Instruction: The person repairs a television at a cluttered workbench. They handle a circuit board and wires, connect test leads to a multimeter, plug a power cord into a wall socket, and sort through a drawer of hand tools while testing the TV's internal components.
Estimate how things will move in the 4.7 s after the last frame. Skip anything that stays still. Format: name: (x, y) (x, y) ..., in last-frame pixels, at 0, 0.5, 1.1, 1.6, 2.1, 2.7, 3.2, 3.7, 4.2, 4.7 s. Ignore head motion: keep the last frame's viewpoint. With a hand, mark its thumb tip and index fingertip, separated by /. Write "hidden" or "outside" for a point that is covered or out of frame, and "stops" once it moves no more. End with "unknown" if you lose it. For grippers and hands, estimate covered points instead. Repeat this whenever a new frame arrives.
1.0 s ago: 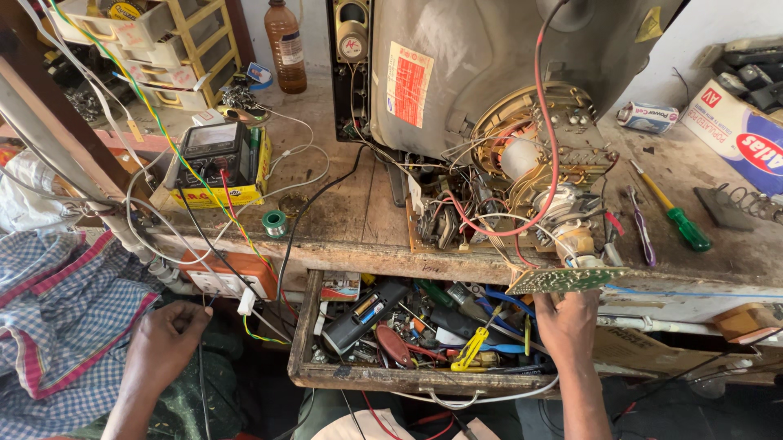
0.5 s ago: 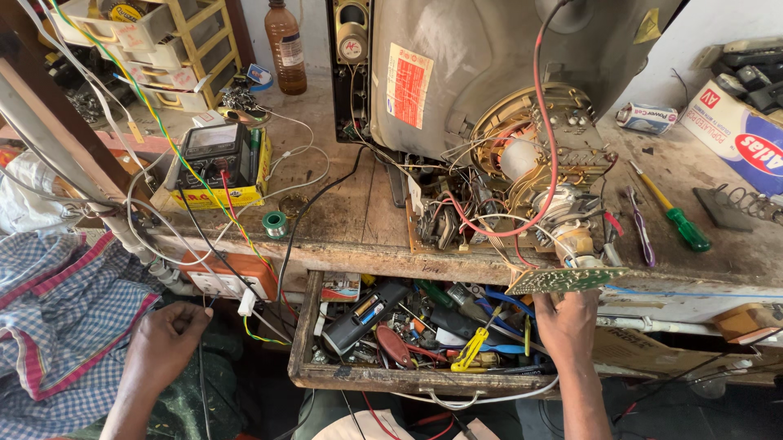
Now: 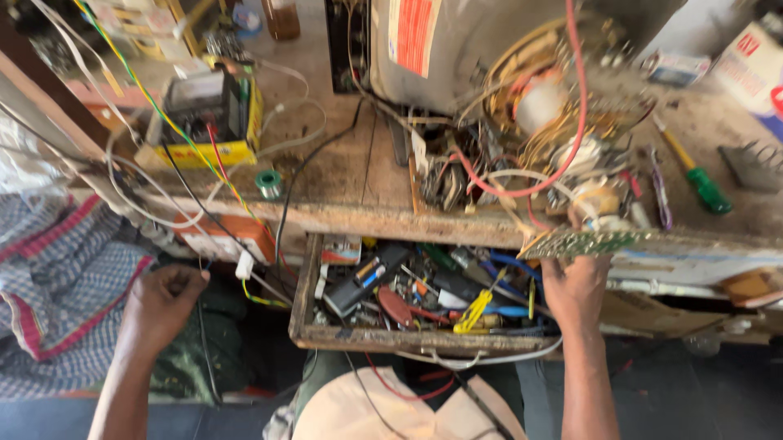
black power cord with bare wire ends: (202, 320) (200, 320) (199, 322) (196, 323) (217, 377) (378, 365) (376, 363) (375, 357) (381, 345) (419, 321)
left hand: (204, 275)/(199, 281) (201, 274)/(198, 278) (201, 277)/(199, 280) (198, 281)/(197, 283) (208, 350)/(216, 338) (411, 322)/(403, 328) (410, 326)/(405, 335) (404, 312)/(404, 318) (393, 299)/(395, 308) (419, 317)/(417, 306)
right hand: (540, 248)/(573, 213) (546, 250)/(571, 217) (545, 254)/(572, 214) (544, 255)/(574, 215) (544, 249)/(570, 218) (558, 257)/(575, 224) (432, 308)/(428, 291) (435, 313)/(434, 309) (439, 310)/(439, 308) (447, 308)/(449, 310)

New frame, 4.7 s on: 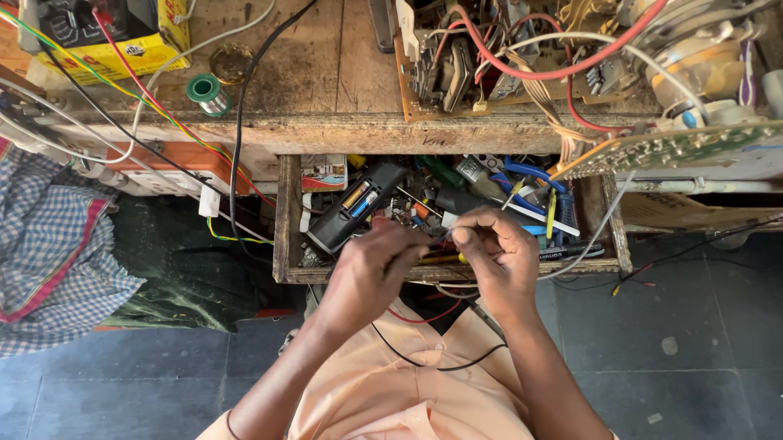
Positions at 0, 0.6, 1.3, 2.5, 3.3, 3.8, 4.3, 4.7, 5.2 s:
black power cord with bare wire ends: (422, 249) (421, 241) (359, 296) (347, 327) (420, 237) (256, 161) (265, 170) (250, 185) (233, 195)
small red and white cardboard box: (324, 172) (324, 172) (324, 172) (324, 172) (324, 172) hidden hidden hidden (345, 176)
black remote with exposed batteries: (356, 205) (356, 205) (356, 205) (356, 205) (356, 205) (356, 205) (356, 205) (356, 205) (374, 205)
left hand: (421, 246)/(419, 234) (416, 238)/(404, 246) (395, 226)/(402, 240) (422, 254)/(403, 264) (417, 248)/(407, 245) (358, 173)/(356, 163) (368, 189)/(361, 175) (342, 185)/(336, 186) (340, 211)/(335, 218)
right hand: (454, 232)/(457, 233) (437, 244)/(439, 234) (480, 215)/(483, 209) (499, 206)/(499, 209) (459, 228)/(459, 216) unknown

